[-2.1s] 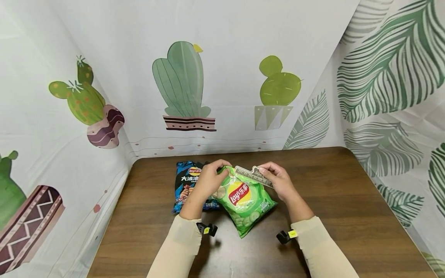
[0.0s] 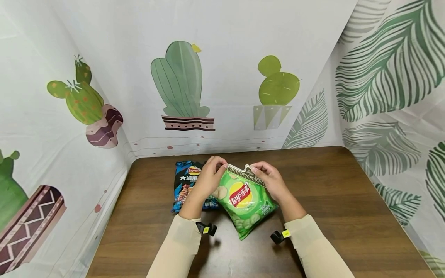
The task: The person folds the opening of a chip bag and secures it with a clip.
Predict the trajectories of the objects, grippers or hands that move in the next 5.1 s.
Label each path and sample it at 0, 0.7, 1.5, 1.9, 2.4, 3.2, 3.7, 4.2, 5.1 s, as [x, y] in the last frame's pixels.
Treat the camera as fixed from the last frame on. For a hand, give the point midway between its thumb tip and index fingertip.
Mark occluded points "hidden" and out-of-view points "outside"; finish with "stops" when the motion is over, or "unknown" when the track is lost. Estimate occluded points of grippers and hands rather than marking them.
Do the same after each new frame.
green Lay's chip bag: [245, 202] [245, 201] [245, 201] [245, 200] [245, 197] [247, 192] [249, 191] [250, 188] [251, 186]
long cream patterned bag clip: [245, 175] [246, 174] [247, 174] [248, 173] [251, 173] [257, 170] [259, 170] [262, 169] [264, 170]
left hand: [228, 165] [228, 163] [223, 163] [219, 160] [212, 159] [215, 167] [221, 175] [228, 181] [237, 190]
right hand: [253, 169] [253, 168] [254, 168] [256, 168] [259, 167] [266, 165] [268, 165] [271, 165] [272, 167]

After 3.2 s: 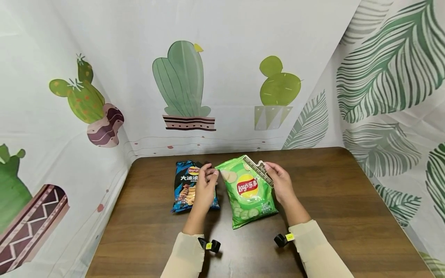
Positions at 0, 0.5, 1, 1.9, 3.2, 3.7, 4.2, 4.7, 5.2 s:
green Lay's chip bag: [248, 192] [249, 191] [251, 188] [252, 186] stops
left hand: [215, 167] [222, 175] [229, 181] [238, 190] stops

